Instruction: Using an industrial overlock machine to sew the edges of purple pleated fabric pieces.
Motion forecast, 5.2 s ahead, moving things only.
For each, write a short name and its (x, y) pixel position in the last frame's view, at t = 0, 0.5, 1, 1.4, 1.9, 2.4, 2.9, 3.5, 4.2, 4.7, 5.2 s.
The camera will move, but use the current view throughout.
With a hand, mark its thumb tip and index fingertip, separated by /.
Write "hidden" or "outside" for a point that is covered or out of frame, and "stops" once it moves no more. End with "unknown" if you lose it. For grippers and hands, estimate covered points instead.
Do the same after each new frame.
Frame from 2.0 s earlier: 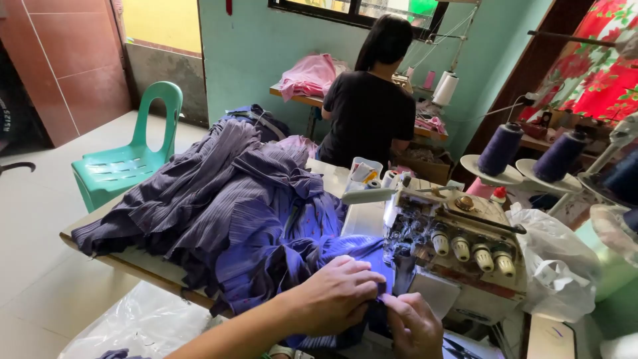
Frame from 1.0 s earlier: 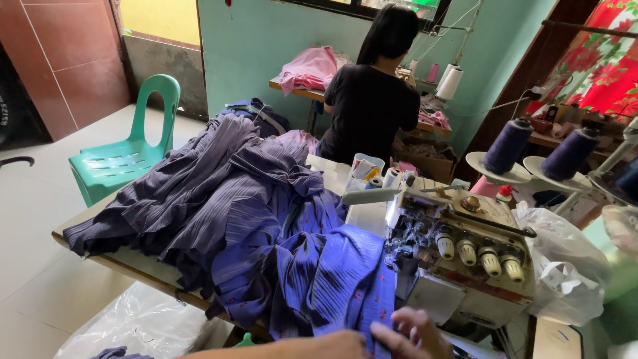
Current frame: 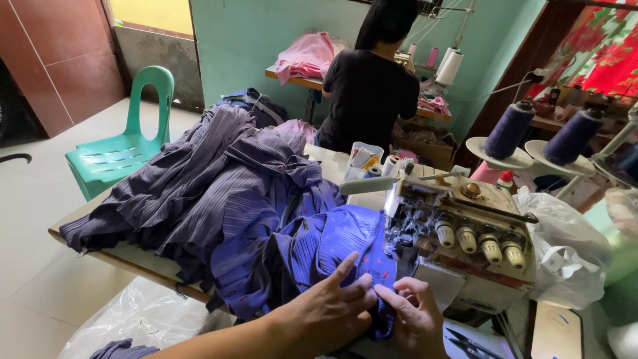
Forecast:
purple pleated garment piece: (324, 257) (322, 263) (318, 259) (317, 255) (329, 248) (332, 267) (332, 250) (319, 251) (315, 237) (315, 229) (316, 251)
black thread snips: (471, 345) (471, 345) (471, 345) (471, 345) (471, 345) (471, 345) (471, 345) (458, 335) (410, 284) (369, 254) (454, 337)
left hand: (355, 331)/(361, 320) (380, 357)/(386, 340) (387, 298)/(390, 271) (383, 294)/(392, 272) (371, 304)/(373, 301) (390, 338)/(393, 338) (358, 293)/(384, 276) (339, 235)/(358, 223) (358, 231)/(357, 238) (355, 235)/(354, 238) (304, 297)/(318, 296)
right hand: (389, 304)/(383, 285) outside/(389, 347) (387, 355)/(373, 349) (377, 321)/(378, 313) (390, 290)/(382, 272) (390, 322)/(392, 306) (387, 303)/(383, 286) (452, 324)/(443, 309) (409, 299)/(415, 278) (384, 258)/(387, 263) (456, 344)/(450, 311)

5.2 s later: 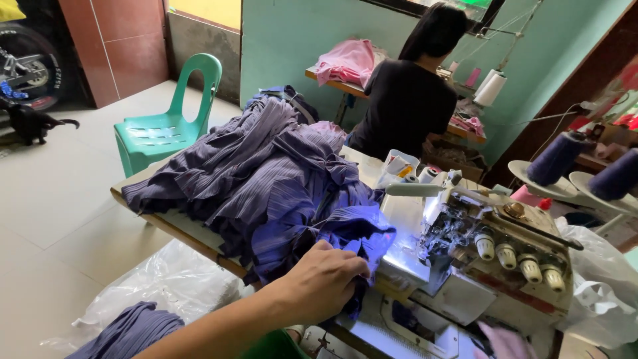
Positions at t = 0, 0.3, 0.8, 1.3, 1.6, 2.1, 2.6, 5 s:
purple pleated garment piece: (349, 244) (344, 262) (150, 277) (174, 313) outside (146, 348) stops
black thread snips: (480, 345) hidden hidden hidden outside stops
left hand: (353, 276)/(364, 278) (323, 319)/(335, 322) unknown
right hand: (480, 353)/(478, 321) (378, 304)/(369, 290) (365, 305)/(359, 293) (255, 288)/(236, 276) outside outside outside outside

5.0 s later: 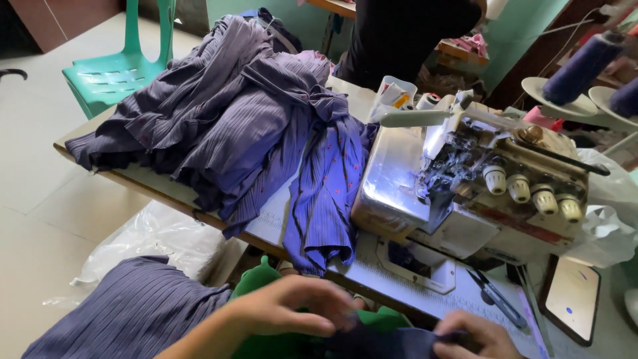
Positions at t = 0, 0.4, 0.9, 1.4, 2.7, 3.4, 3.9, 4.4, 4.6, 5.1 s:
narrow purple fabric strip: (394, 343) (426, 305) (402, 301) (402, 313) (382, 306) (400, 292) (402, 276) (426, 210) (438, 212) (444, 196)
left hand: (330, 330)/(356, 306) (342, 344)/(363, 338) (233, 302)/(245, 295) (348, 337)/(363, 341) (393, 285)/(384, 280) (384, 298)/(390, 293) (372, 278)/(377, 270) (409, 203)/(404, 191) (418, 222)/(426, 206) (427, 204)/(422, 199)
right hand: (436, 342)/(441, 339) (489, 280)/(484, 273) (555, 280)/(564, 285) (419, 294)/(419, 290) (405, 284)/(380, 283) (433, 276)/(422, 270) (450, 263)/(441, 257) (444, 225)/(456, 211) (454, 224)/(473, 208) (458, 209)/(483, 196)

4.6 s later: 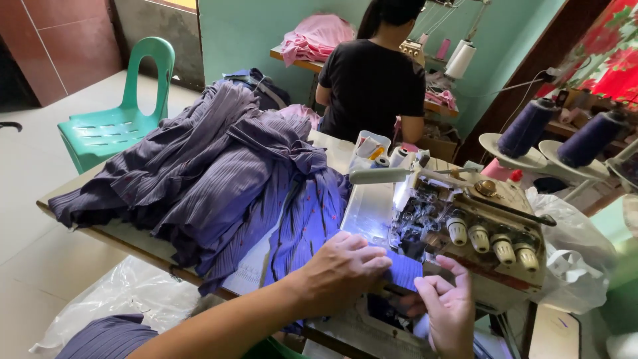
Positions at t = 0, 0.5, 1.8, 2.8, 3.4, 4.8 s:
narrow purple fabric strip: (399, 269) (403, 254) (426, 285) hidden (386, 342) (373, 330)
purple pleated garment piece: (309, 219) (309, 219) (309, 219) (301, 229) (331, 251) (334, 238)
left hand: (380, 280)/(387, 264) (387, 263)/(383, 257) (342, 321)/(338, 308) (258, 274)/(267, 278) (360, 206)/(355, 179) (352, 253)/(347, 251)
right hand: (419, 279)/(435, 262) (422, 264)/(443, 251) (427, 269)/(412, 278) (351, 229)/(348, 215) (394, 297)/(402, 268) (381, 294)/(372, 288)

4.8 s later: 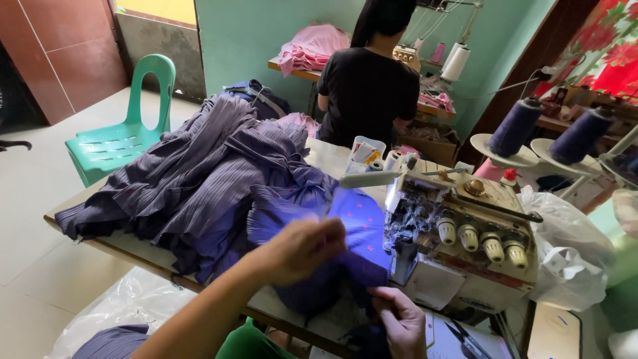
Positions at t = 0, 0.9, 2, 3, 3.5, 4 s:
narrow purple fabric strip: (371, 334) outside outside (379, 342) outside (379, 347)
purple pleated garment piece: (329, 244) (325, 260) (325, 260) (325, 260) (325, 260) (331, 262)
left hand: (345, 258)/(340, 257) outside/(402, 343) (374, 330)/(377, 329) (382, 335)/(377, 318) (377, 333)/(379, 315) outside/(377, 351)
right hand: (378, 298)/(369, 293) (439, 325)/(426, 320) (408, 344)/(406, 343) (391, 352)/(405, 327) (393, 358)/(405, 316) (394, 356)/(414, 318)

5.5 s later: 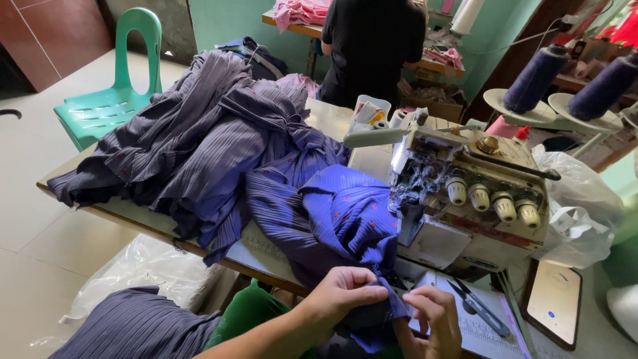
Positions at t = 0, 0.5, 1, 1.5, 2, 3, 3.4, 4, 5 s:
narrow purple fabric strip: (384, 309) (374, 314) (376, 324) (374, 315) (380, 306) (398, 235) (384, 236) (380, 239) (370, 213)
left hand: (386, 293)/(378, 298) (385, 295)/(381, 299) (385, 301)/(385, 302) (388, 312)/(386, 303) (373, 300)/(375, 294) (400, 218)/(401, 220) (397, 215)/(398, 209) (392, 217)/(389, 207) (374, 198)/(386, 203)
right hand: (395, 304)/(402, 300) (387, 318)/(383, 317) (385, 309)/(391, 303) (392, 309)/(392, 310) (395, 321)/(395, 320) (386, 256)/(408, 244) (379, 258)/(386, 249) (397, 249)/(396, 234) (387, 245)/(387, 222)

